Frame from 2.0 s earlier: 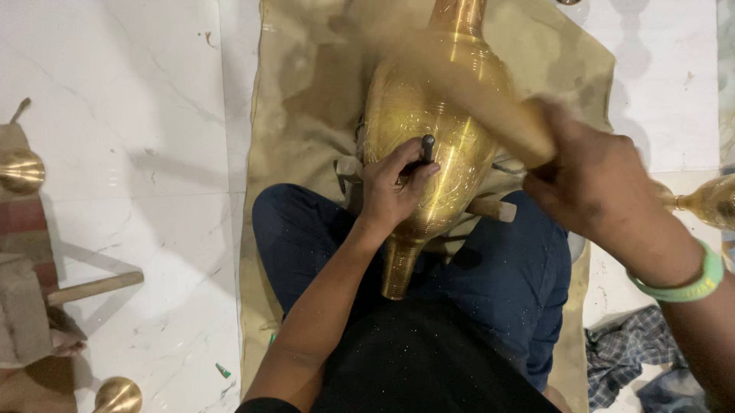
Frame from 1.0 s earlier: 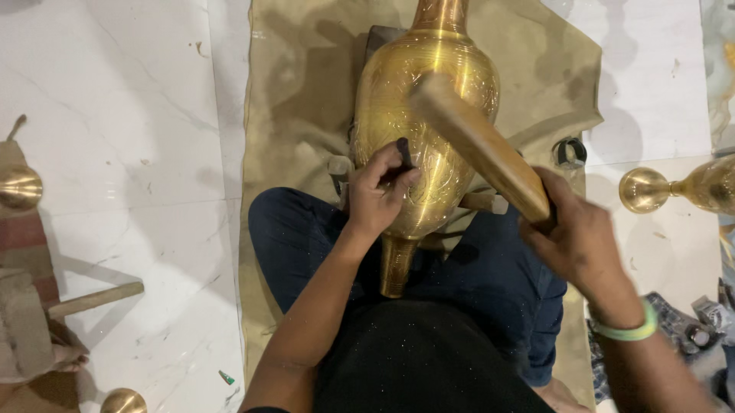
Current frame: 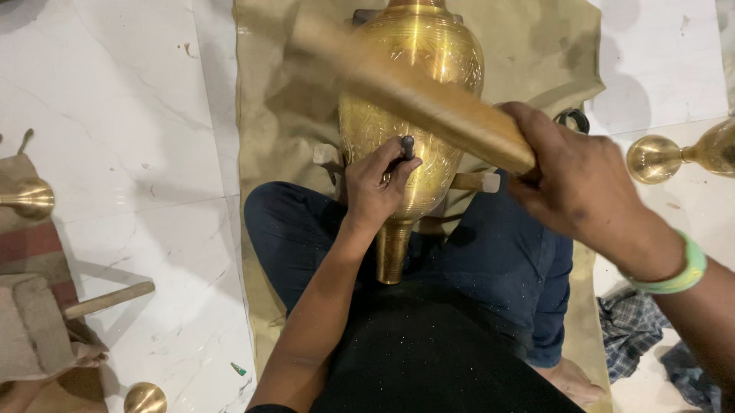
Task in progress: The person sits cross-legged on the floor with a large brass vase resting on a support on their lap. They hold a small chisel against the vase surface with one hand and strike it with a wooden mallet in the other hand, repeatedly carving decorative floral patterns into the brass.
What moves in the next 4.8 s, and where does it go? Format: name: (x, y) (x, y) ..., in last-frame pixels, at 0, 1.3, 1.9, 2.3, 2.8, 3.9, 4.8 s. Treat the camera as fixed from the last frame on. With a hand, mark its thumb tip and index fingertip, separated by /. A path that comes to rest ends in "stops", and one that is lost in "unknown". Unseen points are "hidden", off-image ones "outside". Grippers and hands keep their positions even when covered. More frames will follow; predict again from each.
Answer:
wooden mallet stick: (423, 101) (435, 101) (434, 125) (441, 110) (440, 135) (432, 121) (542, 157)
small dark metal chisel: (405, 150) (411, 149) (410, 155) (414, 149) (411, 158) (412, 153) (415, 138)
left hand: (420, 158)/(406, 138) (421, 161)/(411, 140) (423, 162)/(411, 146) (422, 162)/(415, 142) (424, 164)/(416, 142) (422, 159)/(412, 138) (422, 159)/(415, 121)
right hand: (515, 176)/(511, 110) (517, 181)/(512, 111) (526, 182)/(508, 117) (524, 191)/(511, 131) (528, 175)/(516, 126) (523, 184)/(508, 125) (500, 219)/(534, 189)

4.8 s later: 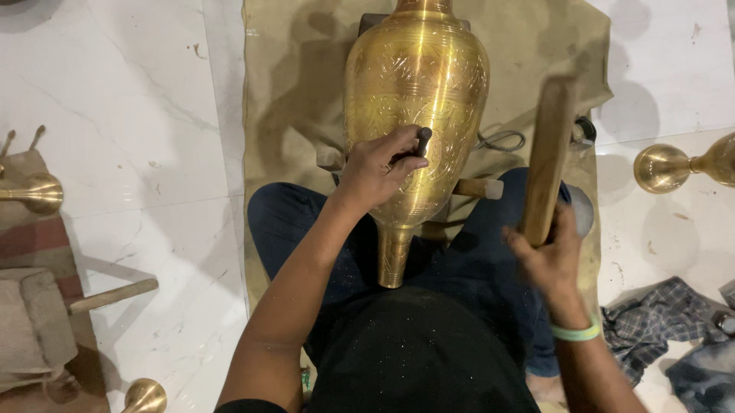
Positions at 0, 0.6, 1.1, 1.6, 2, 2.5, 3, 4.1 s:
wooden mallet stick: (548, 164) (456, 133) (486, 102) (455, 134) (460, 130) (481, 96) (460, 118) (463, 113)
left hand: (426, 163)/(420, 125) (427, 165)/(423, 140) (423, 163)/(419, 131) (426, 161)/(421, 140) (424, 161)/(419, 132) (426, 157)/(421, 129) (425, 157)/(423, 126) (431, 155)/(428, 120)
right hand: (504, 225)/(539, 196) (531, 184)/(515, 128) (512, 184)/(529, 110) (527, 187)/(509, 131) (535, 183)/(518, 127) (516, 180)/(524, 108) (537, 177)/(523, 119) (542, 164)/(523, 107)

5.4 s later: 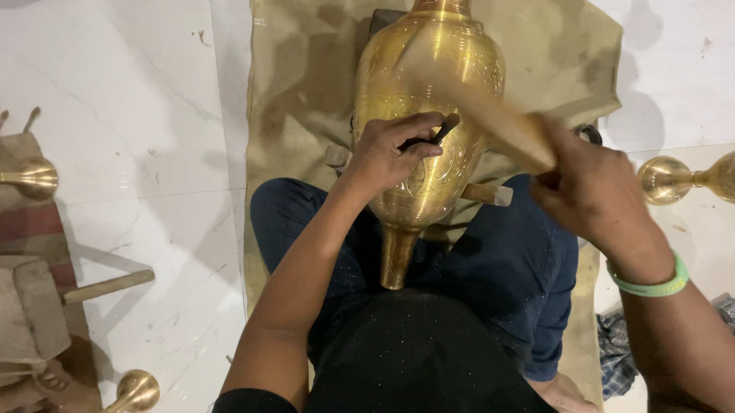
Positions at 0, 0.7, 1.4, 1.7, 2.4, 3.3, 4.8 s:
wooden mallet stick: (485, 111) (478, 111) (577, 211) (556, 195) (564, 62) (522, 55) (514, 79)
small dark metal chisel: (440, 131) (435, 135) (352, 150) (412, 116) (439, 115) (444, 119) (456, 121)
left hand: (439, 152)/(440, 118) (441, 151)/(440, 115) (368, 161)/(357, 141) (424, 143)/(415, 104) (444, 137)/(437, 101) (448, 140)/(443, 102) (456, 142)/(462, 102)
right hand: (538, 186)/(536, 118) (547, 179)/(543, 117) (511, 239)/(545, 218) (503, 226)/(528, 208) (559, 158)/(604, 102) (552, 146)/(560, 85) (543, 163)/(560, 102)

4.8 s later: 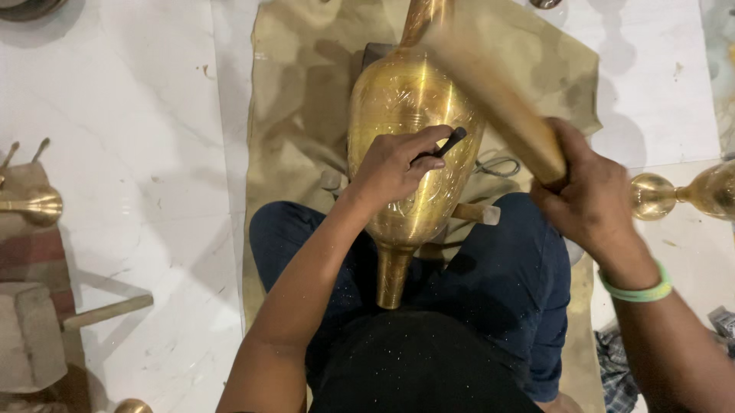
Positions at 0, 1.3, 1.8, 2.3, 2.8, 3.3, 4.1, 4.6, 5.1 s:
wooden mallet stick: (497, 106) (503, 126) (588, 113) (623, 127) (537, 182) (520, 197) (544, 204) (486, 152) (467, 153)
small dark metal chisel: (446, 145) (451, 150) (452, 152) (454, 155) (456, 155) (455, 157) (441, 158) (433, 167) (431, 170)
left hand: (446, 165)/(450, 127) (447, 169)/(460, 136) (446, 168)/(463, 136) (445, 172)/(463, 144) (446, 169)/(465, 142) (444, 171)/(465, 146) (441, 178)/(442, 142) (436, 183)/(438, 154) (436, 185)/(439, 158)
right hand: (530, 183)/(541, 126) (526, 207)/(543, 154) (523, 210)/(558, 164) (518, 216)/(558, 176) (516, 224)/(554, 196) (522, 255)/(554, 222) (505, 265)/(544, 235) (513, 225)/(530, 165) (520, 222)/(519, 166)

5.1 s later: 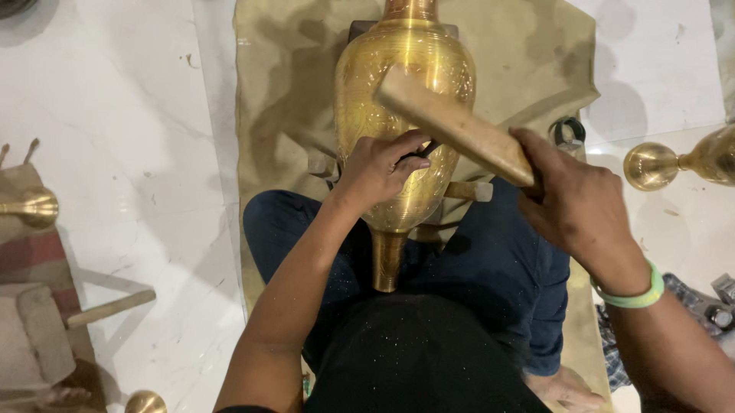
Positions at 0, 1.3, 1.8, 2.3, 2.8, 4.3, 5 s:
wooden mallet stick: (462, 130) (470, 132) (512, 143) (550, 162) (517, 181) (557, 109) (530, 145)
small dark metal chisel: (426, 149) (429, 150) (434, 147) (437, 148) (416, 121) (435, 135) (437, 135)
left hand: (432, 165)/(433, 136) (433, 165)/(439, 135) (433, 164)/(441, 134) (435, 163)/(444, 134) (425, 144)/(428, 110) (435, 156)/(440, 122) (435, 152)/(443, 122)
right hand: (518, 198)/(516, 140) (512, 201)/(515, 143) (519, 198)/(534, 173) (542, 233)/(560, 177) (517, 244)/(544, 197) (511, 195)/(543, 144) (526, 230)/(557, 167)

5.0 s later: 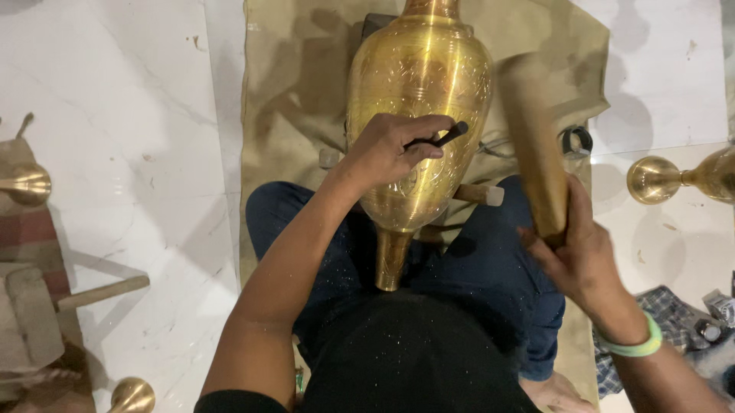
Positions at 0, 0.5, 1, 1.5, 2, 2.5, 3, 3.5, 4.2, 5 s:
wooden mallet stick: (536, 153) (533, 177) (531, 175) (624, 140) (530, 149) (514, 165) (563, 196) (512, 169) (540, 197) (482, 194)
small dark metal chisel: (446, 137) (445, 136) (447, 133) (435, 127) (439, 124) (376, 122) (405, 162) (418, 165) (414, 167) (412, 169)
left hand: (442, 154)/(452, 124) (442, 153)/(455, 124) (440, 146)/(456, 120) (436, 147)/(442, 113) (437, 143)/(446, 111) (393, 135)/(383, 107) (417, 177)/(408, 150) (429, 171)/(420, 157) (426, 170)/(416, 156) (429, 174)/(426, 153)
right hand: (526, 237)/(562, 177) (527, 255)/(566, 190) (527, 254)/(562, 195) (527, 209)/(565, 164) (559, 224)/(572, 157) (518, 226)/(546, 174) (504, 245)/(540, 218) (516, 228)/(553, 191) (509, 249)/(546, 191) (511, 254)/(529, 189)

